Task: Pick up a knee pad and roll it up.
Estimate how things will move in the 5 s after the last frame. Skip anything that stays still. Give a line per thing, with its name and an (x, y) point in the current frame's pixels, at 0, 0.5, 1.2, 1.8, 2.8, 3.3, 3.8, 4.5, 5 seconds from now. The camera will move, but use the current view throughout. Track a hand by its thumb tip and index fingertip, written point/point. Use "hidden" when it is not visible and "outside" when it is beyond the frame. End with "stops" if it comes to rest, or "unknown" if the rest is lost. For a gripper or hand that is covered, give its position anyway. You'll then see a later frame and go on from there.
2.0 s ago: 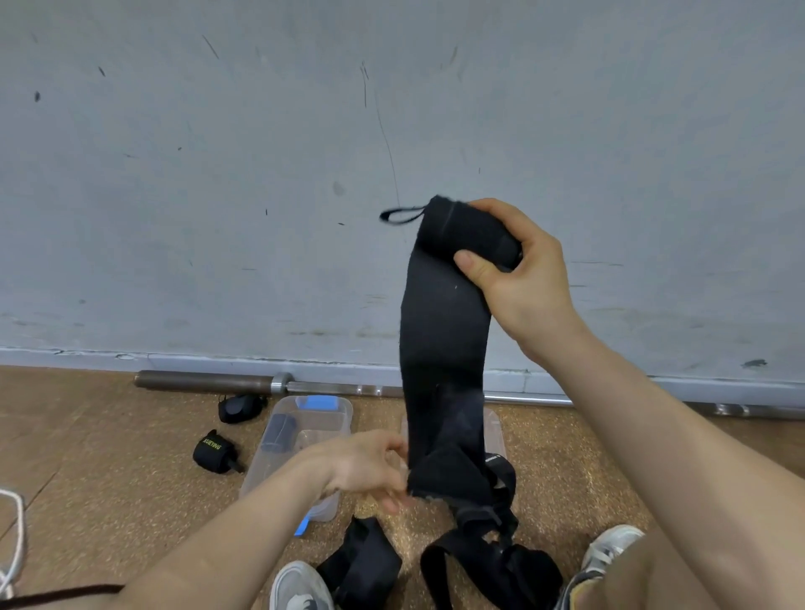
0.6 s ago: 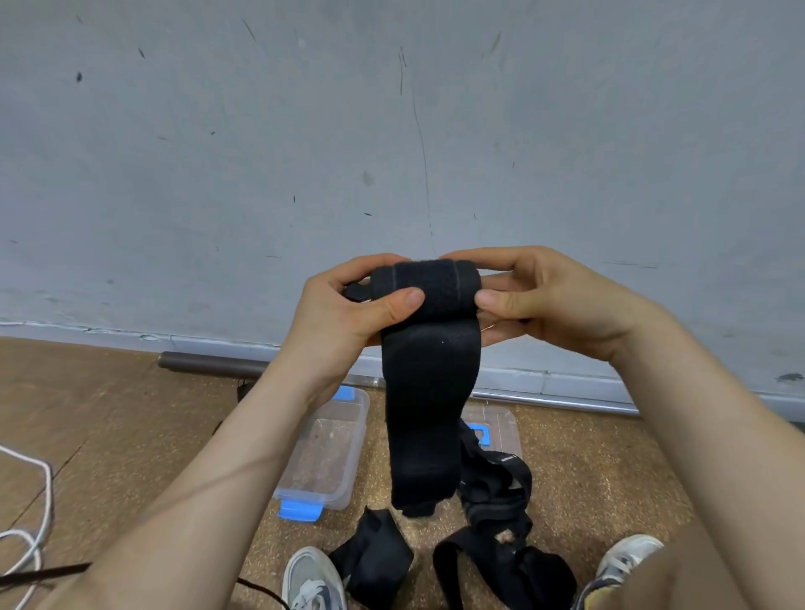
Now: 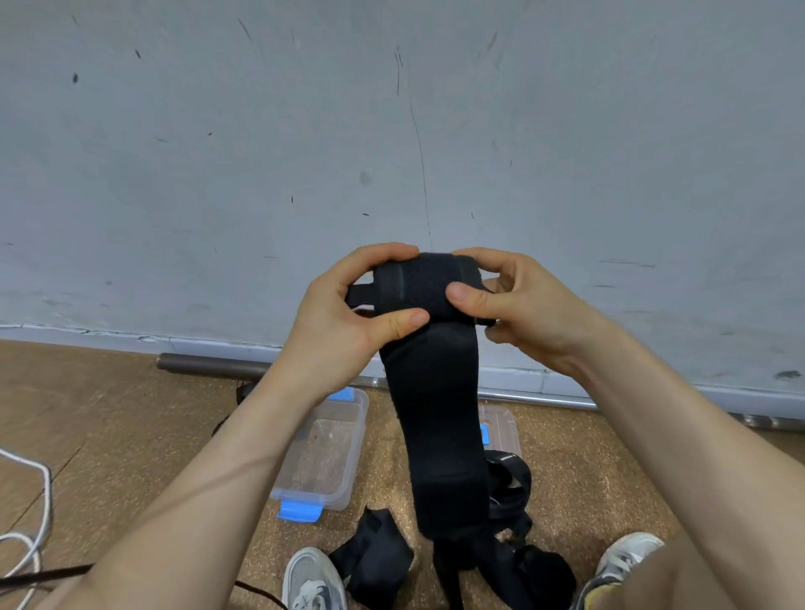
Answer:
black XTEP knee wrap: (429, 333) (426, 342) (432, 347) (431, 349) (426, 350) (427, 340) (419, 340) (416, 338) (449, 306)
left hand: (425, 313)/(413, 255) (420, 315)/(415, 270) (429, 331)/(419, 278) (427, 337)/(422, 284) (430, 307)/(428, 305) (412, 299)/(416, 287) (421, 299)/(410, 287) (419, 327)/(408, 281) (417, 337)/(440, 264)
right hand: (437, 298)/(433, 272) (441, 301)/(428, 289) (443, 299)/(428, 303) (446, 306)/(425, 301) (436, 331)/(426, 292) (434, 339)/(419, 279) (430, 316)/(416, 296) (432, 320)/(411, 273) (460, 293)/(442, 246)

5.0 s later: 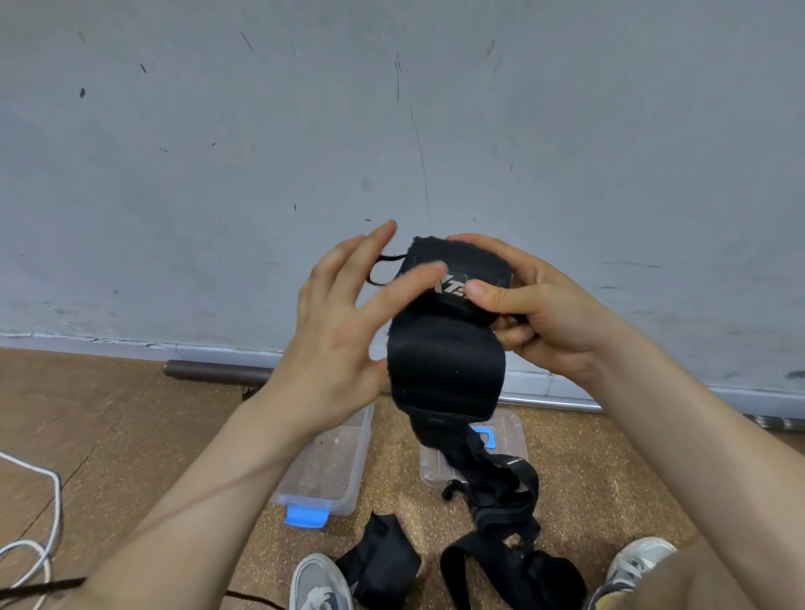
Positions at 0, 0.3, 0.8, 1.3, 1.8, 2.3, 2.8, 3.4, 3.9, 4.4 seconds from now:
black XTEP knee wrap: (450, 312) (438, 352) (392, 337) (406, 323) (419, 317) (422, 332) (435, 321) (433, 323) (415, 323) (403, 310)
left hand: (420, 343)/(441, 271) (425, 340)/(445, 329) (373, 320)/(383, 308) (393, 307)/(397, 292) (413, 343)/(408, 294) (420, 338)/(416, 304) (437, 342)/(430, 331) (409, 321)/(420, 323) (399, 318)/(395, 300) (391, 298)/(365, 268)
right hand: (461, 299)/(443, 252) (430, 322)/(416, 273) (437, 345)/(396, 334) (413, 348)/(406, 303) (442, 314)/(425, 280) (434, 352)/(420, 300) (446, 325)/(432, 294) (440, 347)/(429, 292) (434, 353)/(403, 289) (388, 331)/(405, 283)

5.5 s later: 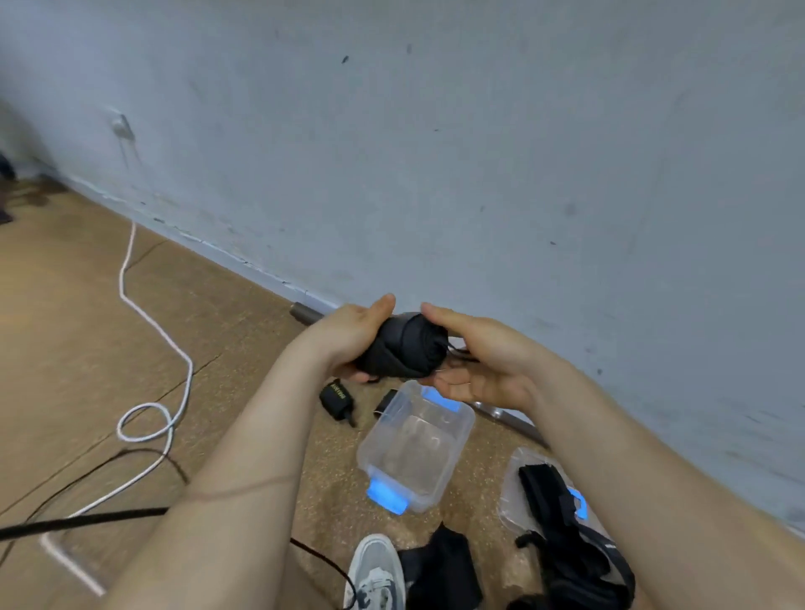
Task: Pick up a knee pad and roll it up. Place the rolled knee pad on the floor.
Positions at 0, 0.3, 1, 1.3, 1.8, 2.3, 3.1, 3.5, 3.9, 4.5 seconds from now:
black XTEP knee wrap: (405, 345) (364, 329) (412, 374) stops
gray-striped black knee wrap: (589, 569) (589, 569) (589, 569) (589, 569) (585, 571) (656, 579) (697, 451) (725, 491) outside (782, 478)
dark gray knee wrap: (541, 602) (541, 602) (541, 602) (541, 602) (596, 609) (537, 564) (675, 498) (659, 482) (557, 400) (634, 288)
small black wrap with white lettering: (547, 497) (547, 497) (547, 497) (547, 497) (547, 497) (602, 530) (667, 403) (646, 378) (597, 412) (706, 561)
left hand: (394, 294)/(393, 335) (330, 304)/(333, 312) (509, 497)/(519, 505) outside (560, 583)/(553, 563) (489, 548)/(491, 548) (645, 431)/(672, 424) (660, 408)/(630, 397) (546, 346)/(531, 364) (584, 283)/(590, 232)
right hand: (417, 309)/(413, 338) (406, 297)/(405, 298) (604, 507)/(615, 488) (651, 604)/outside (592, 592)/(637, 606) (686, 555)/(675, 554) outside/(756, 354) outside/(731, 361) outside (794, 396)/(804, 423)

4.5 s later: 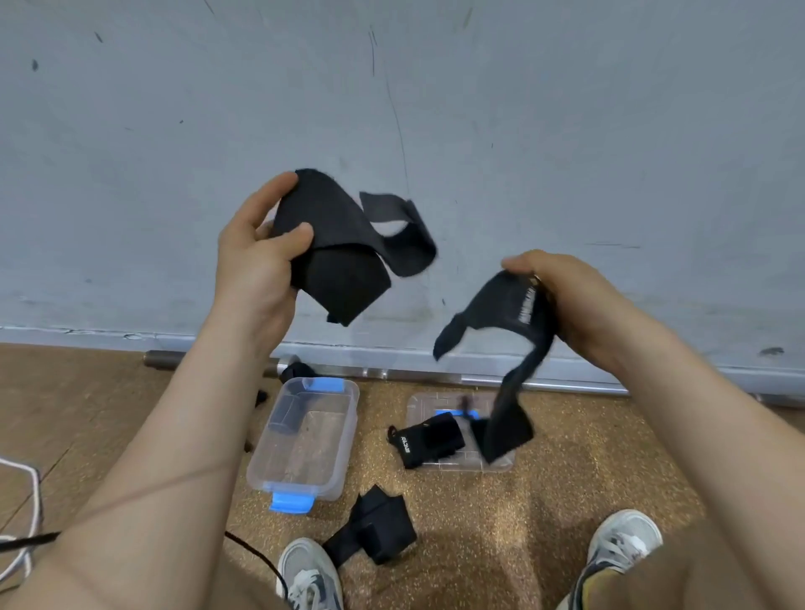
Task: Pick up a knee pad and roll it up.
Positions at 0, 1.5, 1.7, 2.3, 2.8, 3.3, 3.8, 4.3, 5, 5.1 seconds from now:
gray-striped black knee wrap: (522, 340) (575, 385) (569, 372) (450, 381) (460, 375) (513, 374) (481, 352) (430, 344) stops
dark gray knee wrap: (340, 226) (414, 311) (414, 310) (394, 363) (403, 339) (403, 332) (397, 311) (390, 314) (471, 352) (476, 358)
left hand: (309, 236)/(295, 185) (376, 271)/(394, 273) (345, 258)/(364, 257) (391, 271)/(385, 252) (371, 248)/(362, 237) (385, 262)/(401, 268) (363, 274)/(378, 263) (395, 268)/(376, 238) (404, 266)/(401, 272) (405, 264)/(398, 269)
right hand: (489, 272)/(505, 291) (525, 288)/(496, 268) (554, 287)/(507, 247) (440, 317)/(434, 276) (422, 299)/(439, 295) (445, 296)/(473, 319) (458, 281)/(454, 281) (442, 269)/(436, 276) (435, 285)/(463, 262) (437, 278)/(469, 263)

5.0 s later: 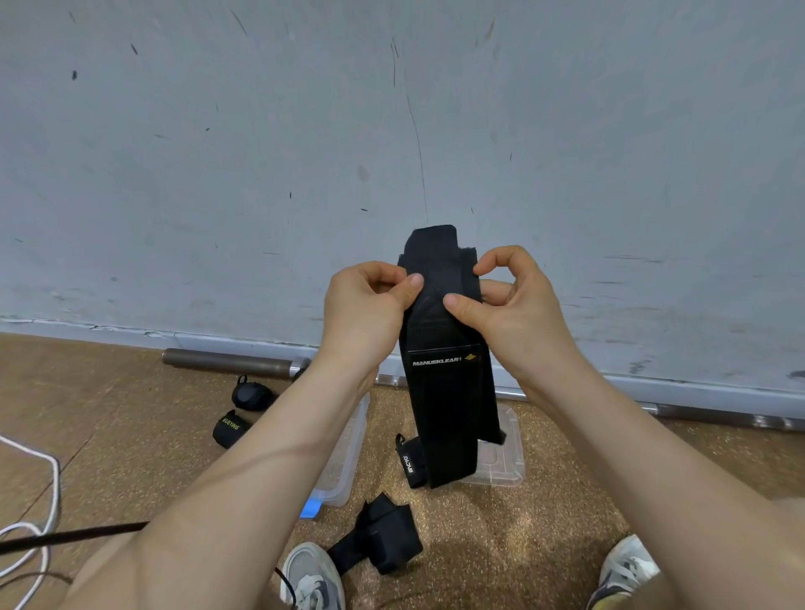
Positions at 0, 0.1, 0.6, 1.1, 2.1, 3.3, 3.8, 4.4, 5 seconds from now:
gray-striped black knee wrap: (443, 358) (443, 359) (446, 360) (468, 360) (433, 364) (458, 417) (492, 407) (449, 464) (452, 507)
dark gray knee wrap: (483, 365) (488, 372) (467, 272) (515, 320) (470, 259) (442, 278) (431, 296) (448, 327) (473, 355)
left hand: (418, 276)/(415, 282) (419, 273)/(412, 279) (399, 272)/(399, 279) (447, 267)/(460, 273) (409, 265)/(410, 274) (455, 281)/(450, 295) (436, 289)/(449, 308) (451, 269)/(430, 277) (468, 293)/(464, 296)
right hand: (449, 296)/(477, 274) (451, 289)/(484, 276) (450, 288)/(468, 278) (503, 296)/(515, 277) (467, 306)/(480, 274) (479, 268)/(482, 275) (456, 283)/(460, 273) (462, 359)/(434, 343) (484, 277)/(479, 269)

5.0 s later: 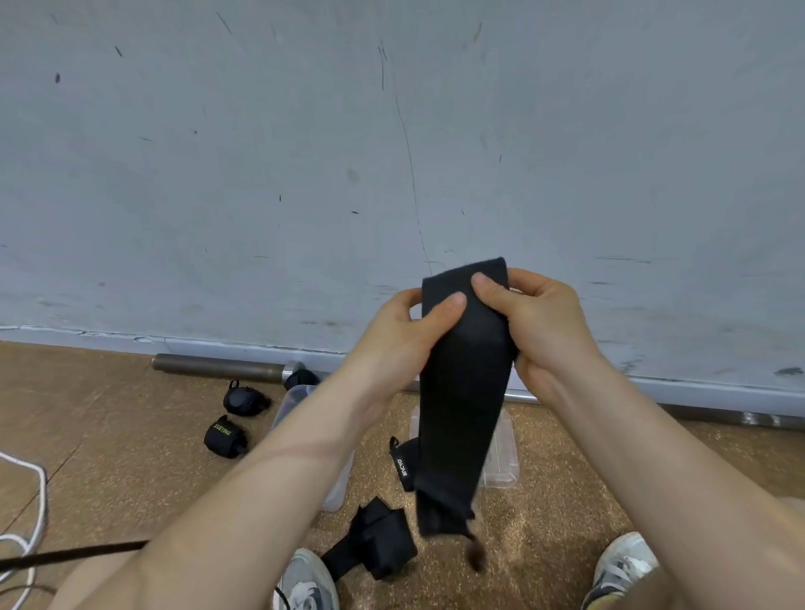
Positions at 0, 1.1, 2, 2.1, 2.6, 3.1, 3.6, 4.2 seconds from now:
gray-striped black knee wrap: (443, 513) (484, 465) (413, 386) (413, 385) (421, 376) (426, 399) (409, 387) (443, 319)
dark gray knee wrap: (463, 358) (449, 351) (410, 303) (413, 303) (388, 302) (424, 308) (408, 302) (479, 257)
left hand: (457, 297)/(453, 299) (404, 251)/(414, 262) (399, 297)/(408, 293) (403, 298)/(411, 294) (379, 300)/(391, 302) (418, 300)/(431, 295) (407, 304)/(417, 304) (405, 323)/(407, 309)
right hand: (473, 281)/(468, 272) (452, 274)/(442, 282) (444, 340)/(421, 306) (456, 335)/(433, 311) (478, 367)/(446, 353) (434, 309)/(433, 336) (434, 321)/(417, 316) (442, 307)/(457, 251)

